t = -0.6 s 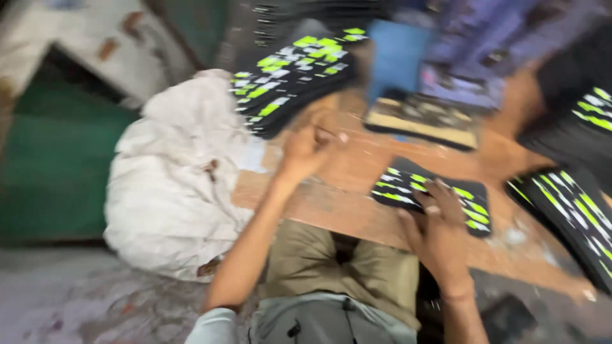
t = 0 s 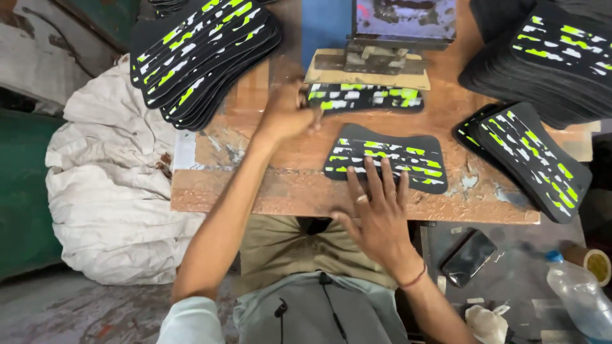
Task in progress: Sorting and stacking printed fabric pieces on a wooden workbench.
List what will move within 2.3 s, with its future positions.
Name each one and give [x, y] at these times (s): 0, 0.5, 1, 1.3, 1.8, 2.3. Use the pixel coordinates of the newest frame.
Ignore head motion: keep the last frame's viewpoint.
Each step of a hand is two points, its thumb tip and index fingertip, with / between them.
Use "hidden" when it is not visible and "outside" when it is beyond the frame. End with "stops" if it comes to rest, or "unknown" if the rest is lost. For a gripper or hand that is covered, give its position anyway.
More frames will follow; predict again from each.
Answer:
black fabric piece with green and white print: [385, 161] [369, 95] [360, 97] stops
black fabric piece with green and white print: [363, 97] [274, 162] [273, 157] [273, 161] [187, 41] [196, 39]
left hand: [317, 111]/[315, 91] [242, 171]/[240, 172] [243, 173]/[241, 169] [242, 173]/[240, 169] [158, 64]/[132, 30] [274, 153]/[267, 131]
right hand: [338, 213]/[352, 172] [320, 135]/[336, 90] [339, 181]/[346, 141] [348, 195]/[357, 161] [487, 168]/[528, 144] [471, 172]/[471, 161]

